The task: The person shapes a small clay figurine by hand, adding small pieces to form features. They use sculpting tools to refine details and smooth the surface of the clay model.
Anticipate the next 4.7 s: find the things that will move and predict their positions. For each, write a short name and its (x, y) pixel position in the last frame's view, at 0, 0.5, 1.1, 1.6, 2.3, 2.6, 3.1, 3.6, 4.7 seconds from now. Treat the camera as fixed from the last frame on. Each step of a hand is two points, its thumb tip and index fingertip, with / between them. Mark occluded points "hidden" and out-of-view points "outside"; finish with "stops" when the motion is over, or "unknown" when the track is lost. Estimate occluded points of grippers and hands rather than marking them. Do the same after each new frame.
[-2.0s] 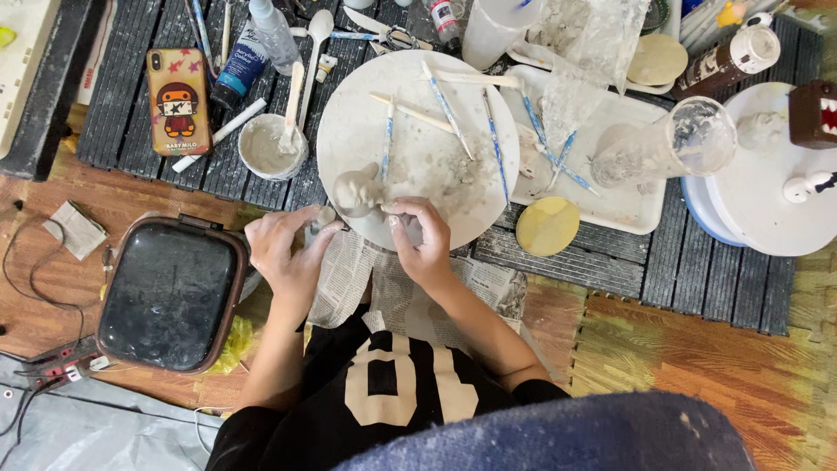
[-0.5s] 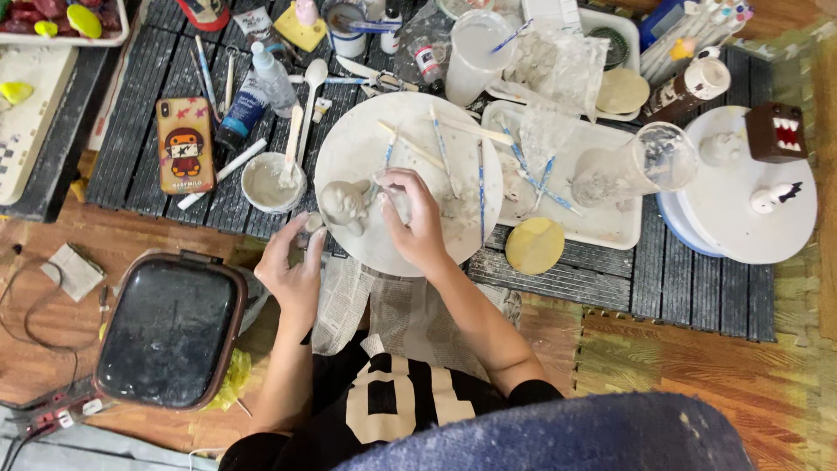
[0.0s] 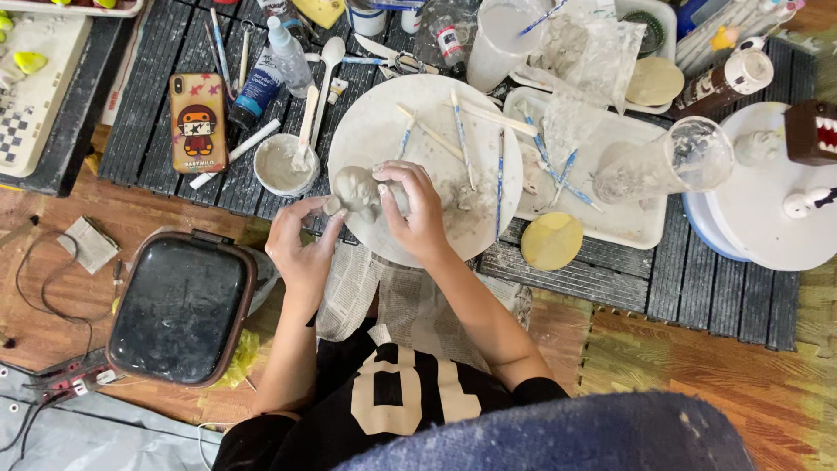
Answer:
small gray clay piece: (332, 205) (333, 203) (337, 199) (335, 203) (338, 204) (337, 205) (341, 207) (339, 214) (344, 220)
left hand: (342, 213)/(321, 201) (341, 213)/(325, 199) (342, 212)/(336, 191) (348, 218)/(319, 182) (342, 210)/(333, 203) (340, 206)/(317, 186) (348, 214)/(322, 192) (351, 224)/(335, 202) (355, 230)/(336, 213)

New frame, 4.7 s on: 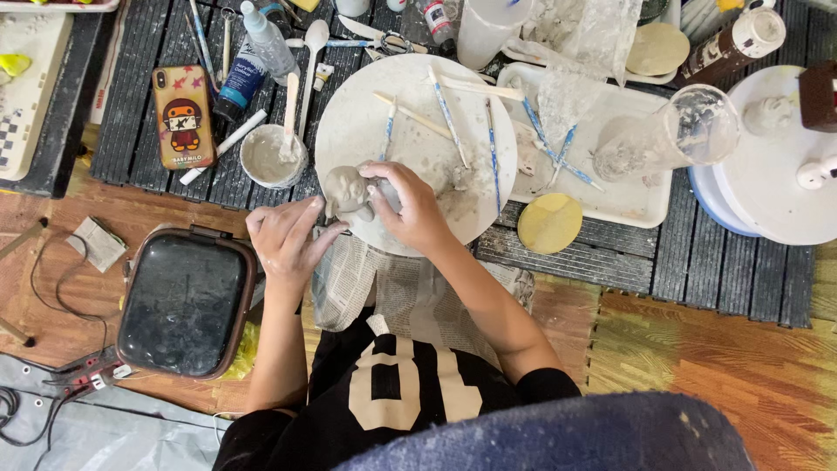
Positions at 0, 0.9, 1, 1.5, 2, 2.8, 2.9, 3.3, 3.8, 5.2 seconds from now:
gray clay figurine: (345, 190) (343, 189) (342, 189) (346, 199) (360, 216) (434, 238) (440, 239) (443, 242) (450, 242) (434, 248)
left hand: (342, 219)/(320, 203) (340, 218)/(321, 196) (340, 217)/(322, 197) (352, 227)/(325, 206) (365, 243)/(338, 215) (423, 263)/(419, 246) (427, 264)/(427, 246) (440, 267)/(437, 245) (449, 270)/(448, 252) (439, 266)/(432, 233)
right hand: (372, 190)/(365, 170) (334, 202)/(322, 164) (338, 204)/(320, 167) (343, 206)/(321, 170) (367, 225)/(354, 187) (445, 260)/(455, 247) (455, 258)/(463, 246) (451, 265)/(465, 252) (460, 263)/(472, 251) (450, 274)/(455, 260)

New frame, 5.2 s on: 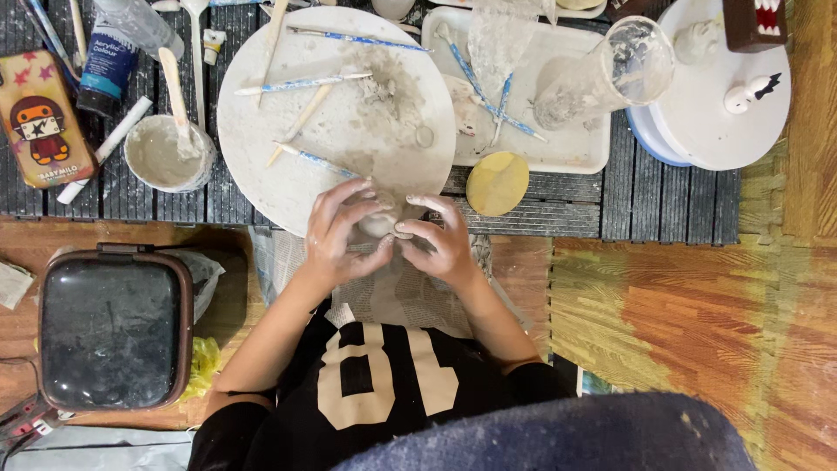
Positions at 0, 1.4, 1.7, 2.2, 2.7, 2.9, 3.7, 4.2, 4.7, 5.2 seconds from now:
gray clay figurine: (381, 216) (378, 212) (378, 212) (376, 211) (377, 212) (377, 212) (352, 218) (256, 165) (229, 115) (206, 63)
round white sculpting turntable: (336, 123) (336, 123) (336, 123) (336, 123) (336, 123) (336, 123) (327, 114) (322, 106) (320, 107) (306, 105)
left hand: (389, 233)/(375, 201) (386, 237)/(369, 183) (392, 237)/(378, 186) (384, 240)/(374, 180) (386, 238)/(376, 181) (384, 235)/(375, 179) (360, 237)/(342, 184) (263, 196)/(214, 193) (203, 140)/(181, 120) (167, 69)/(155, 46)
right hand: (403, 239)/(404, 224) (399, 231)/(408, 221) (400, 231)/(408, 220) (396, 231)/(406, 221) (392, 229)/(406, 220) (394, 230)/(404, 220) (397, 238)/(389, 226) (333, 190)/(329, 180) (280, 163)/(270, 143) (255, 68)/(227, 49)

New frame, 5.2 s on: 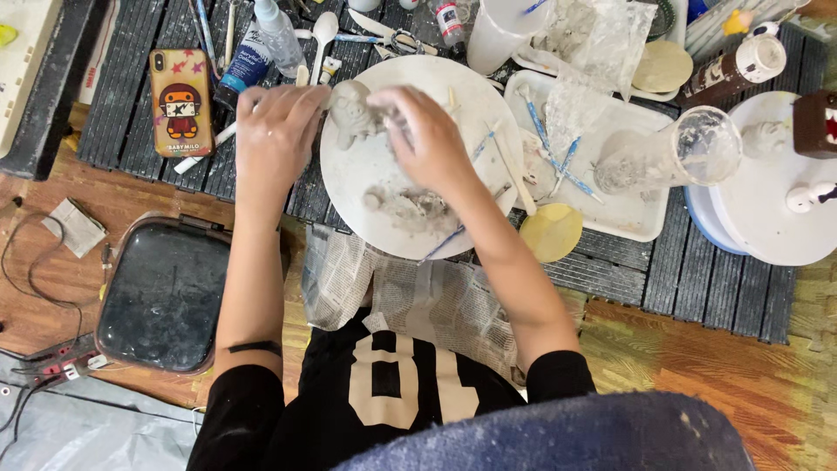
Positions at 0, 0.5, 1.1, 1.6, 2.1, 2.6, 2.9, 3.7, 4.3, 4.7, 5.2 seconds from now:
left hand: (321, 109)/(322, 91) (329, 100)/(326, 79) (326, 113)/(322, 88) (326, 113)/(321, 97) (326, 115)/(320, 103) (332, 134)/(310, 98) (338, 139)/(321, 103) (327, 124)/(317, 106) (328, 114)/(287, 81) (329, 109)/(300, 90) (339, 131)/(314, 101)
right hand: (386, 121)/(371, 103) (372, 89)/(346, 69) (367, 105)/(341, 85) (364, 106)/(338, 84) (364, 109)/(341, 91) (366, 110)/(332, 89) (361, 108)/(332, 88) (363, 112)/(333, 83) stops

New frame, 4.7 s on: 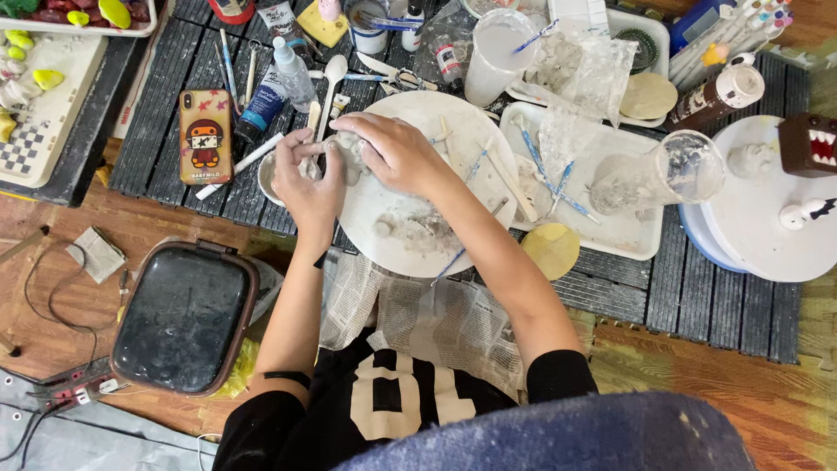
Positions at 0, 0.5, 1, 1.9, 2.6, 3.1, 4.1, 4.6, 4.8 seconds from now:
gray clay figurine: (349, 153) (348, 153) (352, 151) (355, 150) (355, 145) (355, 148) (352, 173) (347, 180) (347, 180)
small gray clay ball: (383, 226) (383, 226) (383, 226) (383, 226) (383, 226) (383, 226) (410, 224) (423, 223) (424, 230)
left hand: (334, 147)/(308, 132) (342, 167)/(320, 141) (336, 169)/(326, 138) (335, 159)/(332, 133) (333, 173)/(308, 133) (334, 156)/(327, 135) (337, 188)/(324, 160) (384, 234)/(390, 220) (411, 248)/(408, 222)
right hand: (364, 146)/(338, 123) (365, 150)/(338, 123) (366, 148)/(342, 116) (371, 144)/(347, 118) (460, 183)/(450, 162) (449, 219)/(442, 204) (396, 249)/(397, 235) (430, 231)/(434, 210) (430, 235)/(438, 214)

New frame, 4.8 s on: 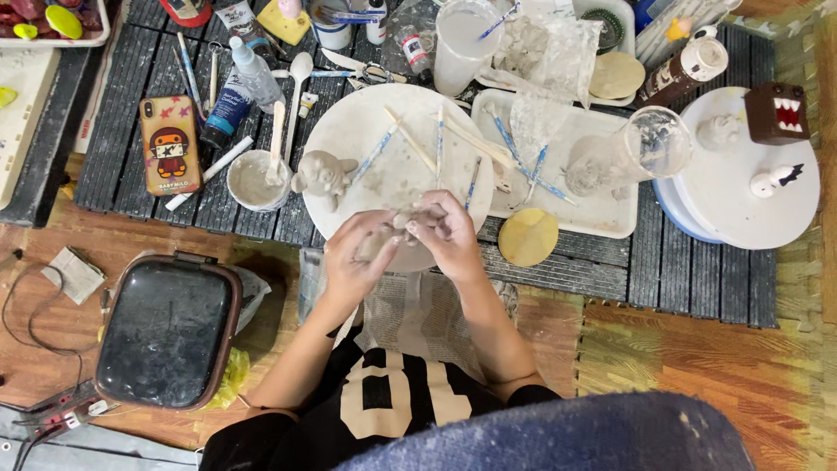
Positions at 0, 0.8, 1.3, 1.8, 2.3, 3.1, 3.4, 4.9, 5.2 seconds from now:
small gray clay ball: (403, 222) (400, 230) (397, 230) (370, 228) (377, 232) hidden hidden (388, 232) (386, 233)
left hand: (394, 241)/(388, 215) (400, 242)/(395, 216) (406, 241)/(396, 220) (380, 233)/(372, 220) (389, 232)/(382, 221) (373, 227)/(401, 196) (382, 201)/(407, 188) (388, 247)/(380, 226) (324, 228)/(323, 221)
right hand: (413, 226)/(419, 204) (415, 234)/(413, 213) (413, 229)/(407, 220) (435, 212)/(443, 202) (428, 218)/(433, 209) (402, 244)/(396, 232) (422, 242)/(434, 191) (403, 229)/(398, 219) (400, 234)/(398, 206)

